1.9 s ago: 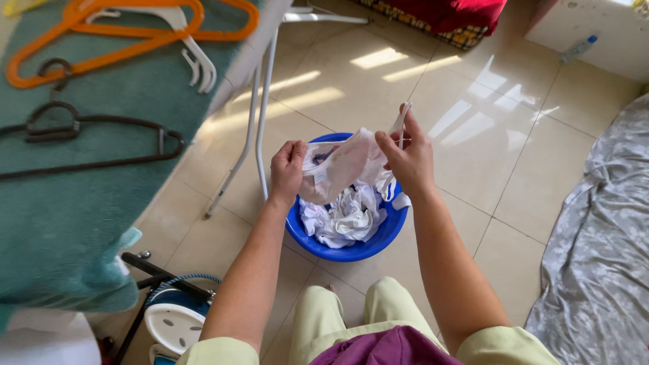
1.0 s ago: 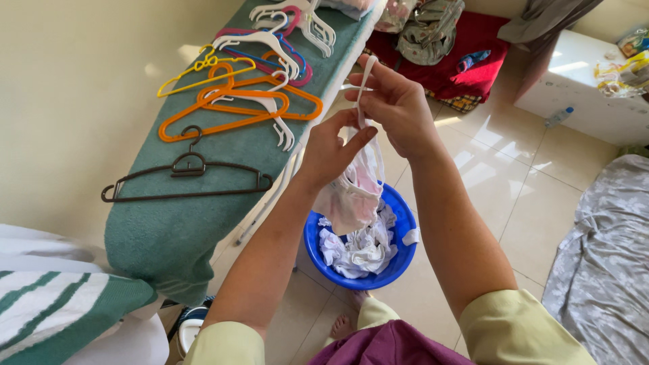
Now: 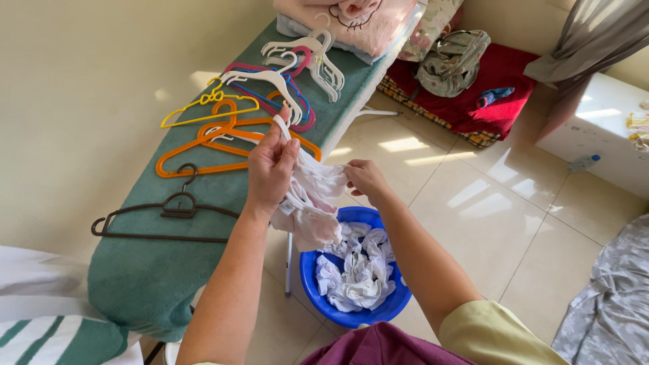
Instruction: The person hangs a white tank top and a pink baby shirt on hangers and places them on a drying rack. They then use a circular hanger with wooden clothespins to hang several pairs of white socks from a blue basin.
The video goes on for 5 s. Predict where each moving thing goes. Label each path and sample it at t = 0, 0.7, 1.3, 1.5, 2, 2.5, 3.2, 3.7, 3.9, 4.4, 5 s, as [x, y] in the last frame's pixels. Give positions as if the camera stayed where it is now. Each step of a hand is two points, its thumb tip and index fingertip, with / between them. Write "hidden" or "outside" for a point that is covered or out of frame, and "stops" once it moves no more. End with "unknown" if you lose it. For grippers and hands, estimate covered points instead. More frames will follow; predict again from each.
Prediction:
white tank top: [319, 180] [338, 145] [338, 142] [336, 138] [355, 140] [336, 149] [265, 174] [190, 164] [137, 151] outside hidden
pink baby shirt: [309, 223] [326, 193] [327, 185] [324, 188] [326, 191] [299, 181] [206, 209] [145, 212] [70, 213] outside outside
translucent white hanger: [321, 61] [335, 56] [334, 58] [334, 55] [366, 56] [346, 81] [226, 32] outside outside hidden hidden
left hand: [297, 142]/[286, 108] [320, 132]/[311, 113] [319, 131]/[309, 113] [319, 131]/[309, 114] [319, 129]/[310, 108] [273, 88]/[284, 80] [131, 63]/[163, 60] outside/[25, 32] outside outside unknown
right hand: [347, 168]/[342, 172] [350, 100]/[343, 83] [350, 85]/[358, 87] [358, 85]/[364, 85] [404, 101]/[402, 95] [406, 115]/[405, 105] [328, 75]/[325, 64] [204, 41]/[212, 52] outside unknown

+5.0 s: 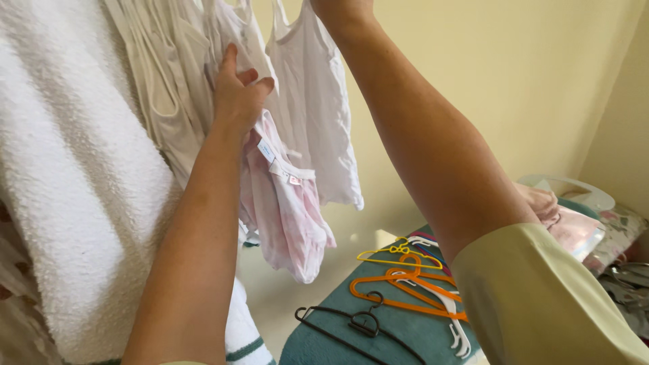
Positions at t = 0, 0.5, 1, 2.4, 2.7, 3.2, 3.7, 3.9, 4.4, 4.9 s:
pink baby shirt: [289, 208] [273, 231] [286, 237] [367, 277] [339, 290] [363, 301] [364, 302] [364, 303] [366, 321] [368, 320]
yellow bow hanger: [400, 254] [400, 254] [400, 254] [400, 254] [400, 254] [400, 254] [400, 254] [400, 254] [385, 251] [384, 247]
left hand: [269, 86]/[230, 48] [256, 95]/[218, 62] [255, 95]/[229, 65] [329, 204]/[329, 200] [335, 221]/[334, 220] [353, 235]/[351, 235] [357, 239]/[355, 238] [357, 239]/[354, 239] [350, 254]/[349, 255] [358, 259]/[352, 259]

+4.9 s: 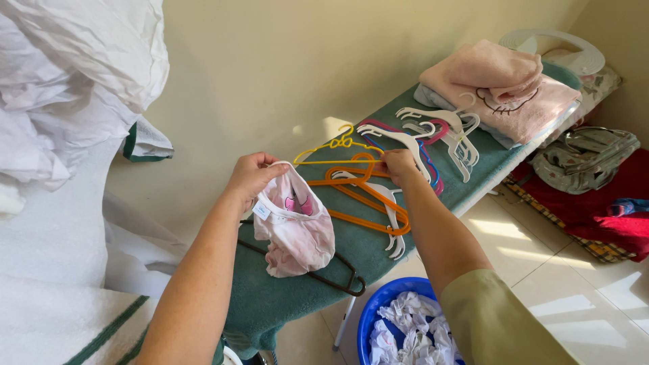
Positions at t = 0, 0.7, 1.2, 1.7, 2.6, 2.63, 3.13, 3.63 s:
pink baby shirt: [296, 225] [266, 192] [280, 199] [262, 197] [255, 192] [254, 191] [265, 161] [242, 163]
yellow bow hanger: [340, 150] [359, 107] [331, 103] [287, 112] [208, 74] [207, 76] [185, 90] [161, 52]
left hand: [287, 165]/[283, 165] [245, 109]/[240, 117] [230, 100]/[226, 111] [232, 84]/[228, 96] [172, 68]/[176, 61] [170, 69]/[173, 63] [176, 85]/[179, 75] [154, 54]/[154, 43]
right hand: [382, 155]/[381, 153] [434, 110]/[429, 106] [431, 90]/[427, 82] [409, 83]/[405, 74] [316, 112]/[319, 107] [319, 106]/[322, 100] [338, 46]/[337, 45] [287, 50]/outside

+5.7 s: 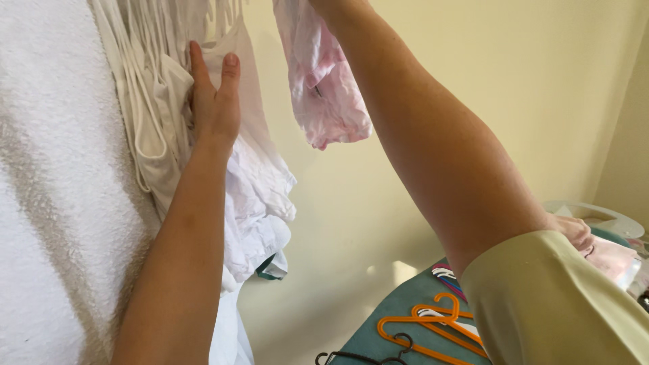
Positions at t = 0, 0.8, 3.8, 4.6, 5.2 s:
wire hanger with wooden clothespins: hidden hidden outside [236, 190] [400, 222]
left hand: [231, 55]/[191, 41] [232, 81]/[258, 93] [176, 220]/[145, 154] [103, 194]/[93, 168] [191, 242]/[192, 189]

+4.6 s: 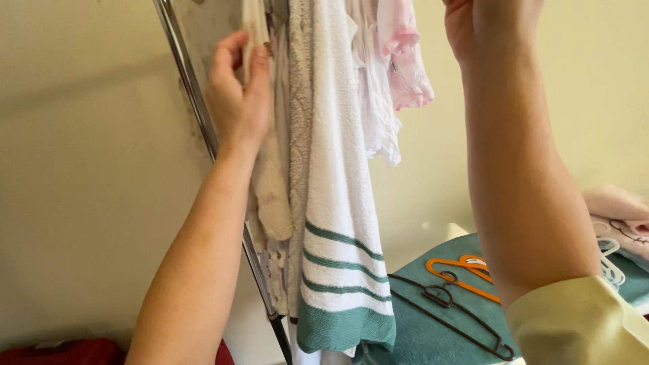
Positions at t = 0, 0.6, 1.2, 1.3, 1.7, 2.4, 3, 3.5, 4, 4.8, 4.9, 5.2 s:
wire hanger with wooden clothespins: [341, 63] [448, 109] [501, 206] [501, 222] [471, 261] [442, 266] [436, 244] [436, 244] hidden hidden hidden hidden
left hand: [260, 51]/[246, 37] [328, 76]/[322, 51] [468, 208]/[460, 196] [468, 224]/[460, 212] [446, 262]/[441, 253] [425, 262]/[424, 267] [484, 272]/[483, 278] [534, 341]/[533, 337] outside outside outside outside

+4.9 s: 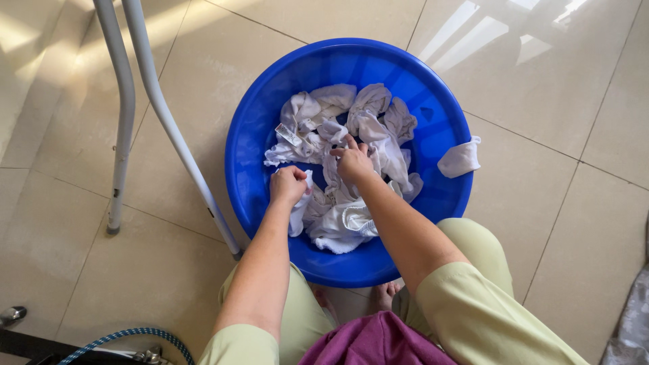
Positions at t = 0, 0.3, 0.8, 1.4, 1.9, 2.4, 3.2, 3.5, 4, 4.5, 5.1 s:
bunch of white socks: [299, 198] [305, 194] [319, 157] [314, 159] [312, 161] [289, 151] [276, 144] [283, 143] [328, 128] [335, 153] outside
small white sock: [459, 158] [459, 158] [459, 158] [462, 144] [453, 135] [275, 120] [253, 118] [263, 121] [305, 126] [281, 111] hidden
left hand: [302, 181]/[301, 178] [298, 170]/[304, 168] [320, 148]/[319, 144] [330, 150]/[323, 146] [317, 141]/[316, 142] [290, 131]/[285, 130] [258, 117]/[257, 115] [271, 123]/[269, 125] [316, 140]/[318, 132] [357, 208]/[331, 164] unknown
right hand: [340, 162]/[334, 154] [336, 140]/[331, 136] [354, 154]/[356, 150] [453, 152]/[447, 157] [403, 136]/[400, 138] [326, 180]/[326, 184] [335, 137]/[329, 129] [336, 125]/[339, 123] [375, 109]/[365, 93] [419, 201]/[394, 175] unknown

